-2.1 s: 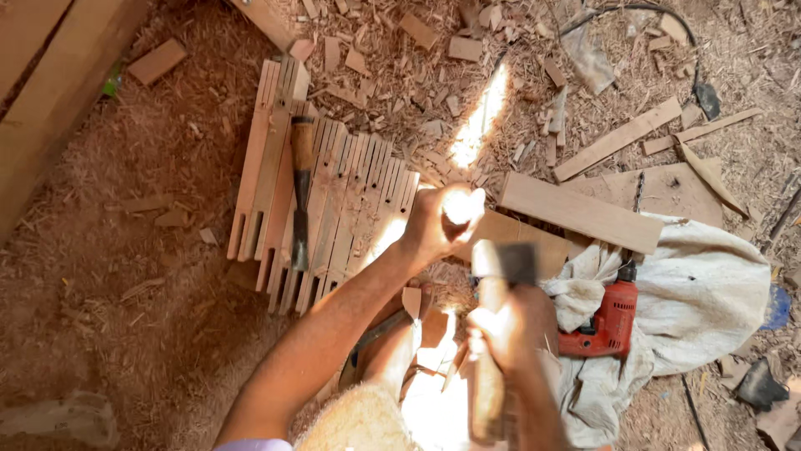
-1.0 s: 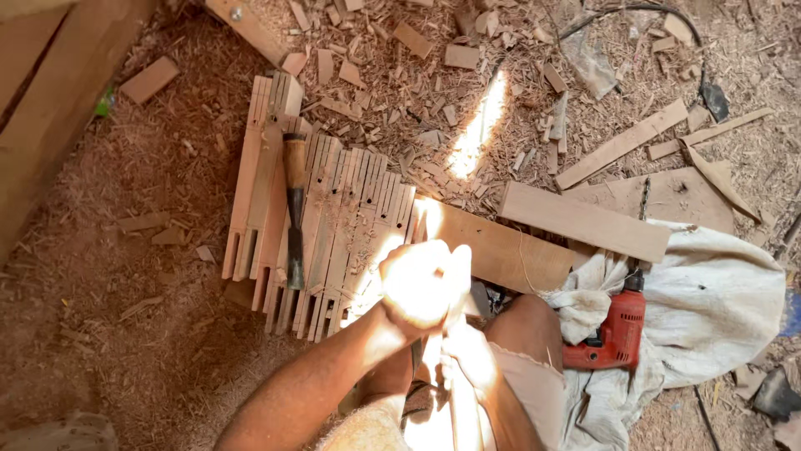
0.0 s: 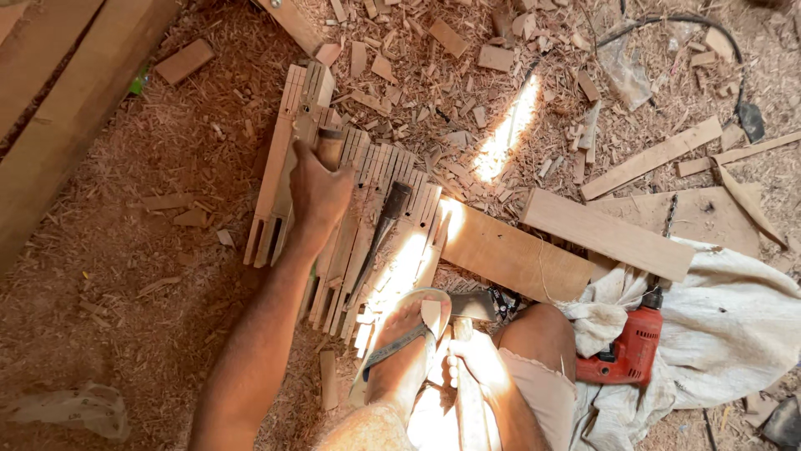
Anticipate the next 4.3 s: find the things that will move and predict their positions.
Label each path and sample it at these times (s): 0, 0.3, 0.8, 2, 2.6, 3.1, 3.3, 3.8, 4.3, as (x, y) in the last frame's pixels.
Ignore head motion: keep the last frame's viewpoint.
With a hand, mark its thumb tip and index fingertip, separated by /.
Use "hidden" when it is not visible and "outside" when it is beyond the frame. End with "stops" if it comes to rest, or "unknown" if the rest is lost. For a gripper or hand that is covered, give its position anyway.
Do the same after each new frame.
hatchet with wooden handle: (464, 338) (476, 332) (490, 333) (564, 292) (514, 261) (658, 305) (484, 249) (632, 286) (567, 300)
chisel with light wooden handle and metal cap: (320, 182) (399, 189) (454, 217) (464, 229) (445, 240) (465, 221) (464, 225) (463, 238) (443, 127)
left hand: (347, 167)/(320, 146) (450, 185)/(441, 193) (488, 218)/(476, 215) (478, 208)/(470, 208) (476, 235)/(467, 237) (479, 219)/(483, 211) (484, 230)/(481, 225) (476, 234)/(474, 222) (479, 143)/(462, 118)
right hand: (449, 346)/(447, 345) (461, 338)/(464, 335) (476, 341)/(476, 339) (528, 318)/(538, 299) (503, 317)/(516, 317) (536, 306)/(548, 301) (491, 295)/(497, 299) (520, 302)/(540, 295) (528, 310)/(538, 289)

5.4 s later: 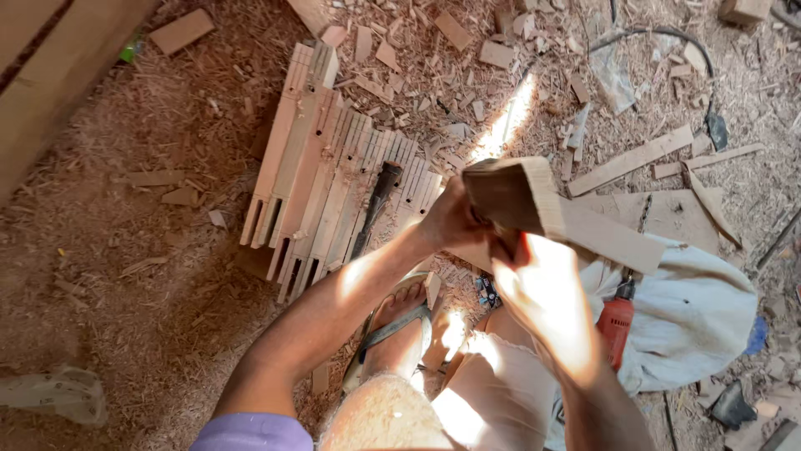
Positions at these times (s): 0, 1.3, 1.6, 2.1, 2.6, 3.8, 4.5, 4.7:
hatchet with wooden handle: (516, 225) (561, 223) (519, 241) (619, 251) (535, 244) (532, 235) (566, 267) (644, 262)
chisel with light wooden handle and metal cap: (473, 215) (490, 195) (485, 195) (476, 196) (487, 150) (483, 210) (474, 173) (490, 188)
left hand: (509, 223)/(511, 205) (506, 205)/(503, 189) (508, 182)/(502, 170) (512, 195)/(492, 199) (504, 163)/(512, 165) (498, 220)/(505, 197) (504, 169)/(495, 167) (513, 196)/(503, 188)
right hand: (503, 257)/(506, 233) (508, 242)/(525, 238) (499, 287)/(508, 279) (528, 275)/(536, 261) (514, 268)/(520, 284) (516, 269)/(526, 247) (529, 290)/(539, 298) (566, 279)/(571, 289)

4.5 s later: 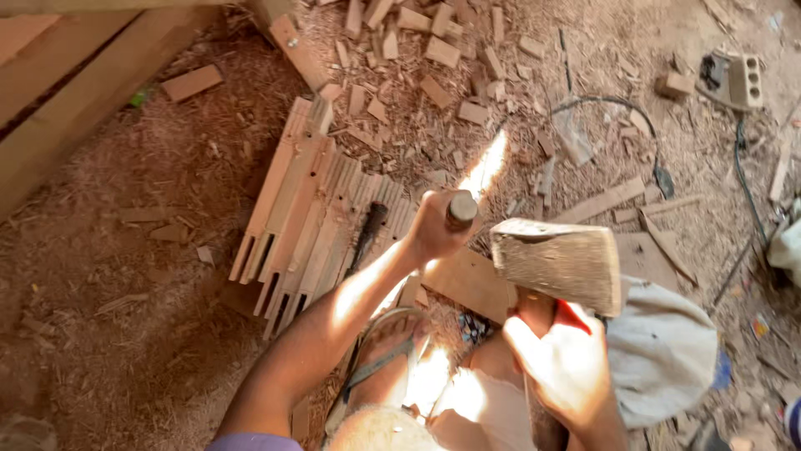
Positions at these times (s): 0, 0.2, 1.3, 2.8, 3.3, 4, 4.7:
hatchet with wooden handle: (541, 298) (604, 291) (514, 276) (456, 328) (453, 329) (458, 327) (482, 315)
chisel with light wooden handle and metal cap: (457, 215) (471, 229) (469, 213) (323, 176) (316, 202) stops
dark narrow chisel: (367, 236) (367, 236) (367, 236) (367, 236) (406, 199) (459, 190) (467, 209)
left hand: (482, 213)/(475, 211) (491, 237)/(482, 230) (486, 214)/(480, 212) (351, 191)/(316, 173) (426, 198)/(413, 209) (475, 193)/(469, 176) (495, 203)/(476, 210)
right hand: (509, 320)/(518, 328) (541, 308)/(546, 318) (491, 302)/(496, 307) (446, 322)/(448, 323) (440, 321)/(445, 324) (446, 321)/(444, 321) (462, 316)/(467, 315)

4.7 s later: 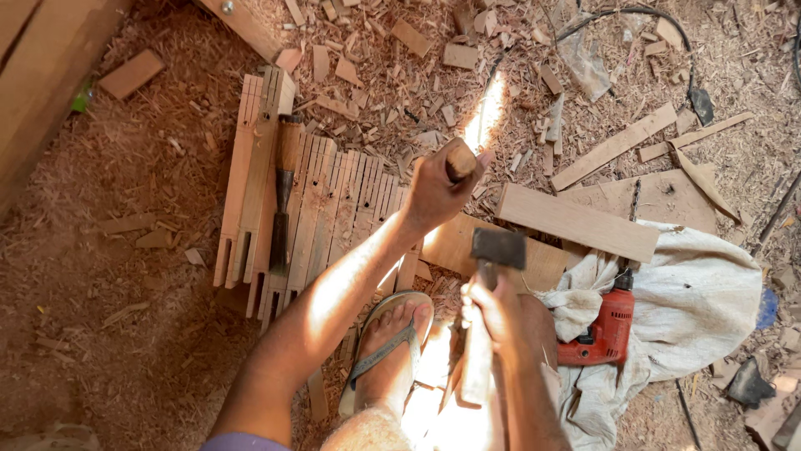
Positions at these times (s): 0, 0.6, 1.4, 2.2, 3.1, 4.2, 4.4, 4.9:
hatchet with wooden handle: (487, 286) (493, 158) (528, 126) (558, 68) (508, 143) (474, 130) (503, 161) (465, 338)
dark narrow chisel: (451, 178) (445, 171) (436, 136) (441, 136) (439, 141) (435, 163) (428, 153) (439, 149)
left hand: (487, 163)/(467, 173) (481, 174)/(471, 174) (459, 119)/(457, 135) (472, 117)/(465, 130) (461, 118)/(455, 130) (460, 149)/(457, 152) (455, 127)/(452, 133) (454, 135)/(449, 142)
right hand: (466, 289)/(472, 287) (486, 187)/(510, 204) (524, 165)/(528, 163) (512, 69)/(526, 65) (506, 179)/(509, 167) (471, 167)/(478, 163) (490, 193)/(500, 198) (454, 351)/(455, 348)

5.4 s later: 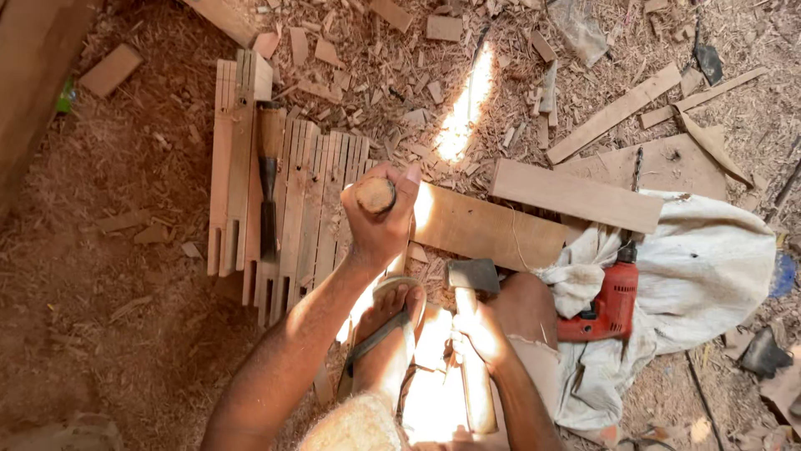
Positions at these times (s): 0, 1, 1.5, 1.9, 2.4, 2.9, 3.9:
hatchet with wooden handle: (468, 313) (444, 210) (543, 207) (487, 286) (466, 316) (542, 233) (464, 118)
dark narrow chisel: (379, 208) (404, 212) (414, 214) (420, 162) (400, 214) (423, 161) (421, 143)
left hand: (415, 172)/(404, 202) (453, 208)/(445, 206) (452, 217)/(430, 224) (444, 142)/(428, 158) (441, 191)/(428, 207) (456, 151)/(438, 171) (449, 116)/(441, 119)
right hand: (454, 324)/(454, 315) (445, 252)/(461, 220) (475, 282)/(479, 250) (474, 305)/(478, 305) (453, 325)/(449, 312) (515, 253)/(526, 246) (473, 155)/(488, 160)

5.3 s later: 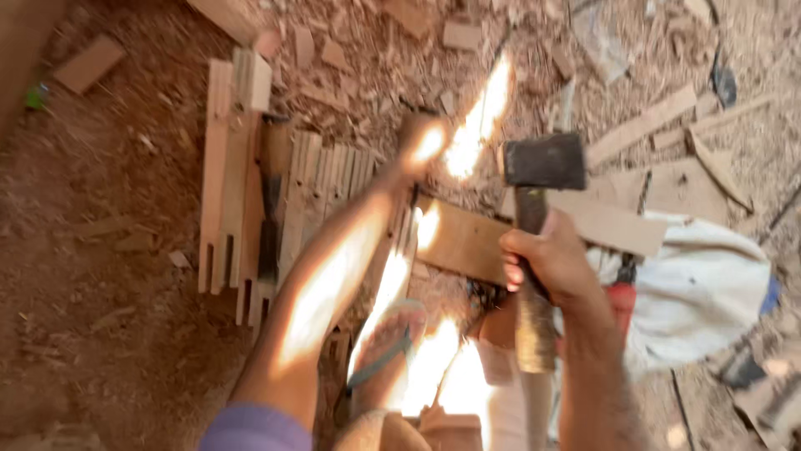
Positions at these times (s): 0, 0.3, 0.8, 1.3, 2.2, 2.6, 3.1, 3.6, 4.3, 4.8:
hatchet with wooden handle: (533, 219) (476, 342) (476, 327) (535, 311) (683, 110) (550, 142) (544, 106) (546, 93) (467, 339) (465, 323)
dark narrow chisel: (421, 150) (423, 155) (401, 213) (414, 224) (438, 150) (430, 129) (429, 134) (423, 142) (427, 159) (345, 209)
left hand: (455, 122)/(449, 129) (456, 133)/(449, 134) (441, 185)/(426, 210) (450, 206)/(441, 221) (466, 137)/(451, 155) (460, 98)/(453, 118) (449, 114)/(447, 133) (444, 105)/(434, 121) (449, 140)/(438, 158) (423, 157)/(402, 210)
right hand: (503, 238)/(513, 242) (463, 347)/(459, 348) (462, 344)/(465, 337) (500, 323)/(510, 326) (583, 186)/(580, 218) (531, 201)/(544, 223) (520, 162)/(534, 179) (513, 143)/(525, 144) (458, 336)/(453, 329) (447, 317)/(445, 317)

